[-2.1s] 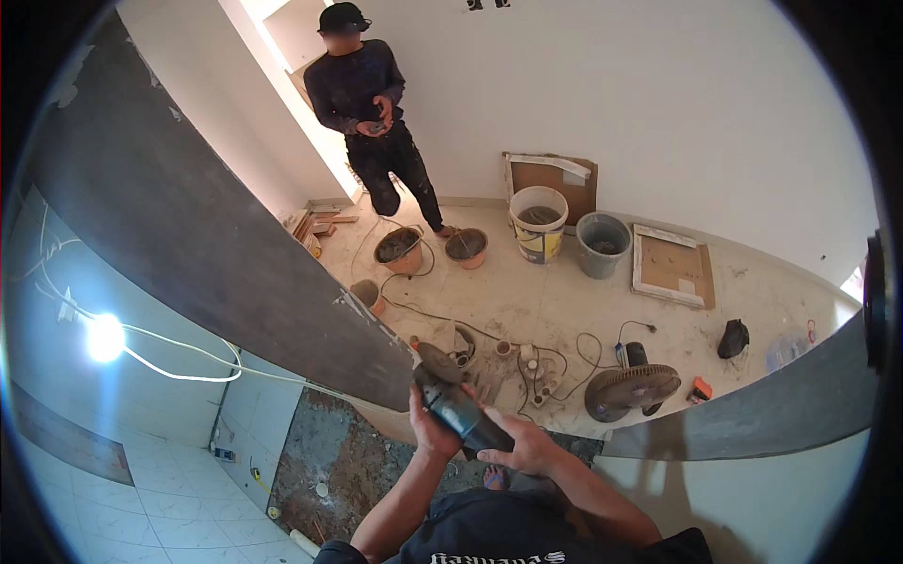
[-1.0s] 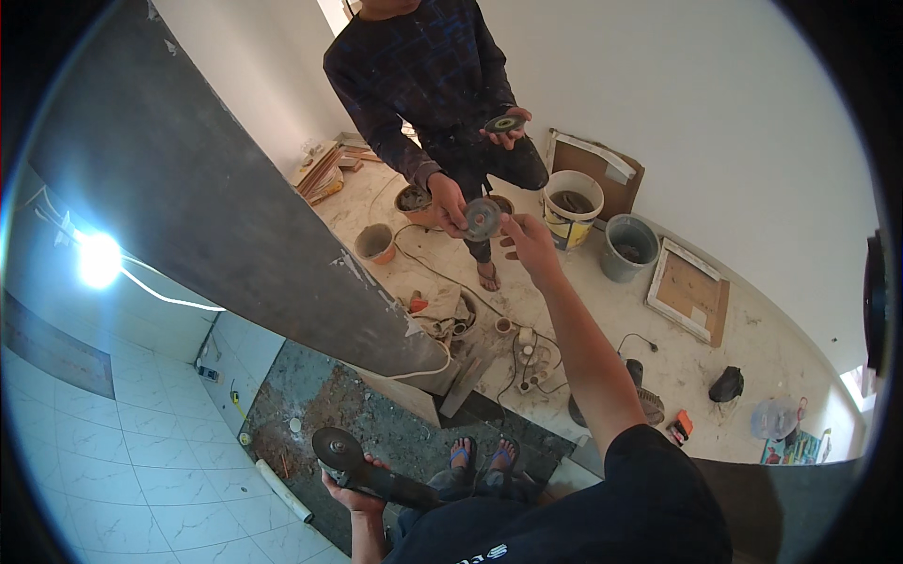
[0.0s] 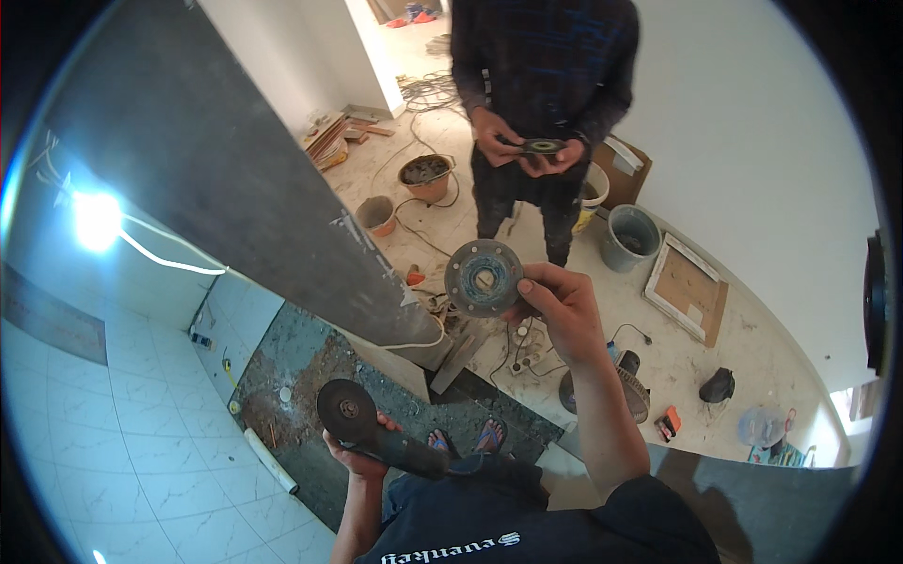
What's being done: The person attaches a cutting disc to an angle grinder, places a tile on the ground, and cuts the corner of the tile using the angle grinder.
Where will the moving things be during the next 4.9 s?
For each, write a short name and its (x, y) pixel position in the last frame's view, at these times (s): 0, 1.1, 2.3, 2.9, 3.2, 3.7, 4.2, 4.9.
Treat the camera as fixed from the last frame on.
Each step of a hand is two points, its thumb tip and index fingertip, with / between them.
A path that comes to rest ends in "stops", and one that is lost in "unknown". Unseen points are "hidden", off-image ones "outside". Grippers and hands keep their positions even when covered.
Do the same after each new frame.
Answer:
teal angle grinder: (389, 447) (357, 503) (321, 541) (321, 534) (326, 526) (339, 494) stops
silver cutting disc with blue center: (484, 278) (308, 432) (277, 489) (278, 486) (274, 480) hidden hidden hidden
dark abrasive disc: (347, 409) (308, 472) (284, 515) (284, 508) (299, 491) (325, 457) (333, 456) (313, 474)
small metal lock nut: (347, 409) (310, 473) (286, 515) (285, 509) (302, 492) hidden hidden hidden
left hand: (319, 426)/(365, 403) (304, 477)/(323, 441) (274, 514)/(301, 486) (276, 510)/(296, 481) (278, 492)/(305, 472) (303, 466)/(328, 457) (319, 469)/(351, 459) (317, 474)/(348, 465)
right hand: (525, 282)/(507, 277) (338, 417)/(341, 414) (332, 491)/(316, 486) (334, 487)/(324, 483) (328, 486)/(317, 482) (309, 451)/(323, 435) (330, 442)/(333, 437) (315, 440)/(317, 447)

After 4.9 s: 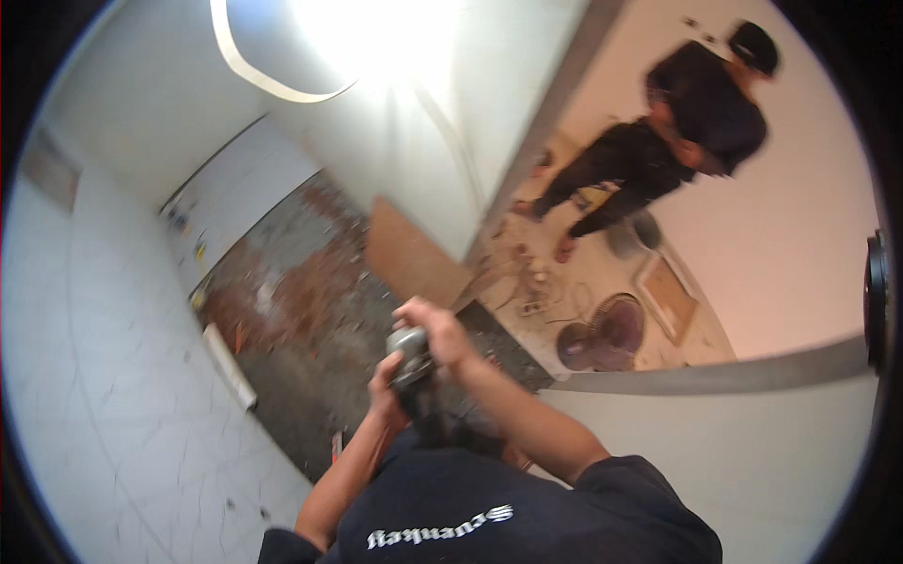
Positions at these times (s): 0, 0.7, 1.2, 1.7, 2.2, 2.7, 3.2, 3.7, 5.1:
teal angle grinder: (416, 386) (392, 408) (407, 401) (408, 402) (407, 403) (405, 408) (399, 413) (398, 420) (312, 430)
silver cutting disc with blue center: hidden (418, 361) (419, 358) (419, 360) (420, 362) (421, 365) (409, 372) (408, 371) (298, 382)
dark abrasive disc: (423, 343) (418, 365) (410, 363) (403, 362) (401, 366) (383, 373) (356, 382) (349, 391) (520, 350)
left hand: (391, 353)/(422, 349) (342, 381)/(391, 365) (369, 380)/(418, 367) (374, 382)/(422, 370) (365, 382)/(417, 365) (355, 387)/(409, 366) (336, 388)/(394, 362) (367, 388)/(396, 380) (277, 408)/(282, 413)
right hand: (412, 304)/(396, 319) (433, 322)/(412, 345) (425, 334)/(436, 339) (412, 349)/(422, 357) (414, 351)/(423, 362) (417, 370)/(403, 364) (391, 382)/(385, 362) (384, 378)/(377, 361) (538, 359)/(539, 355)

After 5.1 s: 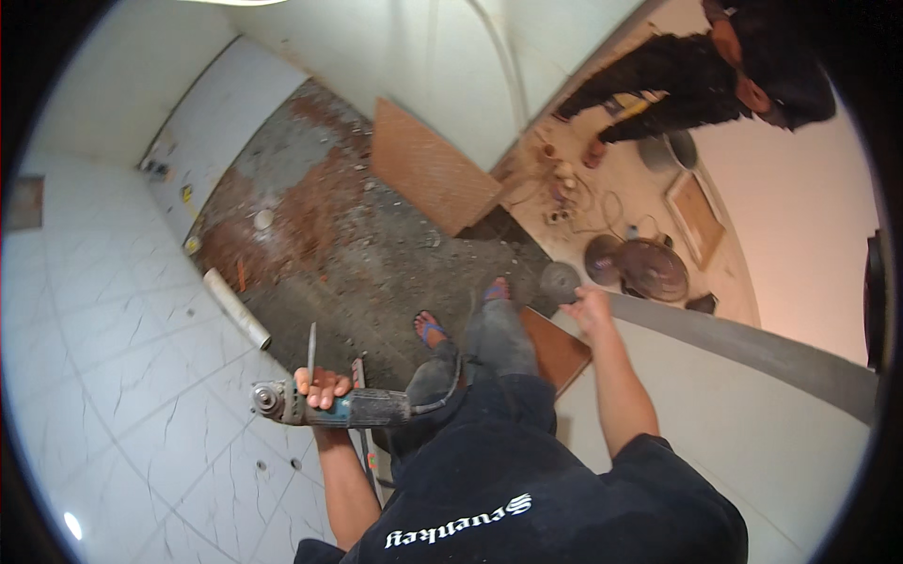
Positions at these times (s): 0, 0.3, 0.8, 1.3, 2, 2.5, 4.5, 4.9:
teal angle grinder: (336, 407) (334, 348) (358, 262) (356, 288) (372, 299) (385, 288) (401, 292) (400, 291)
silver cutting disc with blue center: (312, 352) (319, 295) (364, 233) (362, 265) (379, 275) (387, 250) (379, 266) (378, 265)
dark abrasive disc: (560, 282) (547, 281) (581, 239) (540, 241) stops
left hand: (293, 389)/(300, 394) (299, 319)/(303, 328) (327, 245)/(354, 247) (327, 280)/(360, 280) (342, 288)/(371, 290) (354, 278)/(379, 265) (379, 272)/(397, 268) (378, 272)/(396, 268)
right hand: (577, 289)/(577, 283) (563, 285)/(565, 281) (586, 255)/(587, 258) (376, 263)/(370, 262) (384, 248)/(386, 259) (396, 246)/(403, 253) (387, 267)/(379, 262) (387, 265)/(377, 263)

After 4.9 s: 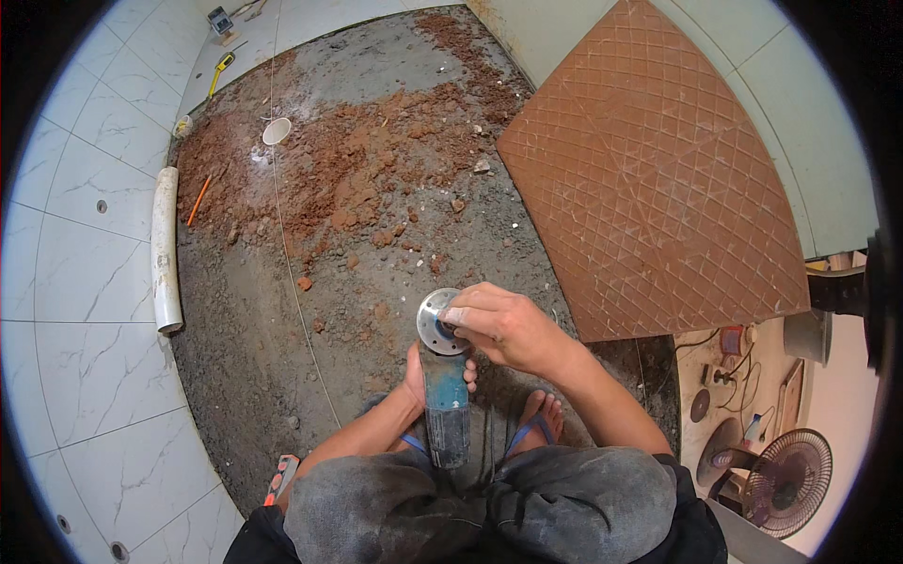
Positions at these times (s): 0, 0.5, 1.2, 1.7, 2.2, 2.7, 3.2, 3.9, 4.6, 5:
right hand: (464, 333)/(447, 315) (472, 345)/(457, 328) (471, 344)/(451, 327) (455, 335)/(450, 306) (453, 336)/(455, 313) (453, 337)/(477, 314) (460, 336)/(456, 315) (457, 338)/(470, 318) stops

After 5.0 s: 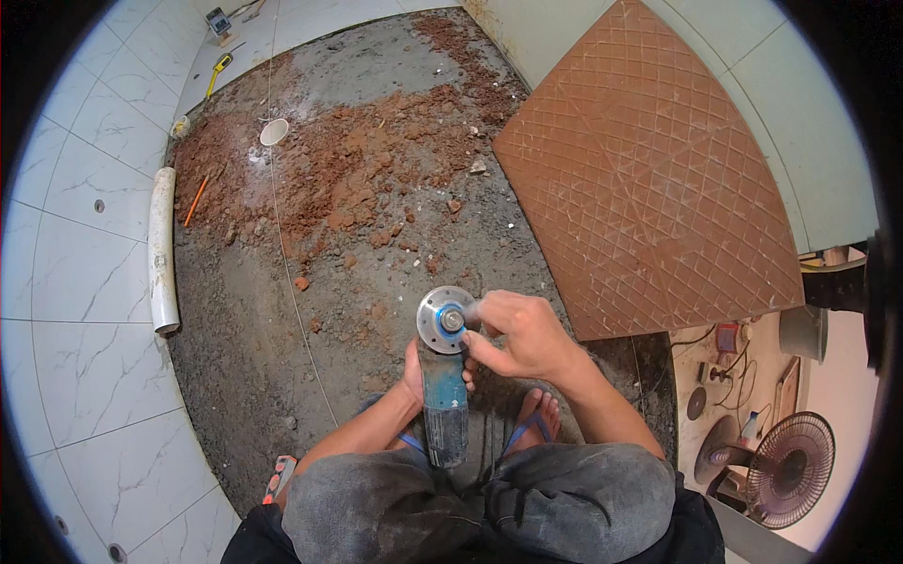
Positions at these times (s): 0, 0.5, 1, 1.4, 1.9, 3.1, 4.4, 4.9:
teal angle grinder: (444, 388) (446, 388) (448, 386) (449, 381) (450, 376) (487, 337) (449, 373) (477, 356)
silver cutting disc with blue center: (449, 319) (452, 319) (457, 317) (459, 316) (462, 312) (506, 275) (490, 316) (507, 294)
left hand: (416, 321)/(466, 338) (417, 320)/(467, 336) (417, 318)/(469, 335) (417, 313)/(470, 327) (417, 312)/(465, 321) (515, 351)/(469, 297) (435, 314)/(475, 313) (472, 312)/(478, 300)
right hand: (472, 338)/(471, 313) (475, 344)/(477, 324) (475, 340)/(480, 324) (475, 333)/(477, 309) (478, 325)/(480, 301) (537, 241)/(490, 237) (483, 308)/(488, 306) (525, 277)/(484, 251)

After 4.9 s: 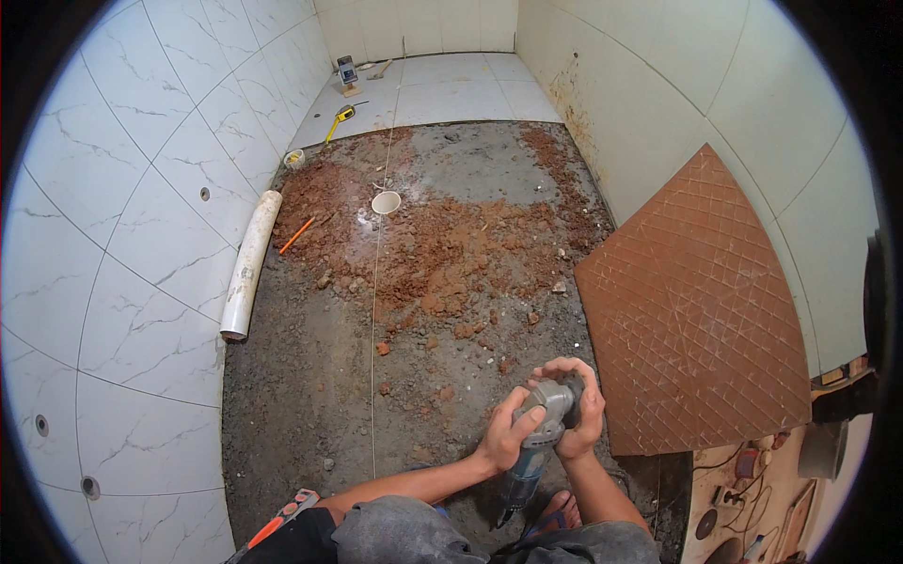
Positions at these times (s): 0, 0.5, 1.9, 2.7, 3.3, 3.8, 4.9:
teal angle grinder: (533, 447) (505, 394) (622, 522) hidden hidden hidden (631, 516)
silver cutting disc with blue center: (571, 400) (519, 347) (621, 518) hidden hidden hidden (634, 514)
white PVC pipe: (250, 264) (250, 264) (468, 312) (482, 257) (536, 220) stops
square gray tile with brown back: (696, 319) (696, 319) (696, 319) (647, 341) (517, 368) (472, 364) (511, 353)
left hand: (538, 411)/(542, 403) (473, 365)/(494, 354) (343, 344)/(352, 298) (440, 325)/(423, 291) (450, 319)/(491, 327) (396, 344)/(408, 355) (427, 346)/(429, 354)
right hand: (590, 389)/(560, 363) (523, 424)/(532, 363) (624, 536)/(641, 530) (677, 458)/(706, 427) (521, 520)/(505, 470) (592, 386)/(596, 392) (564, 504)/(578, 502)

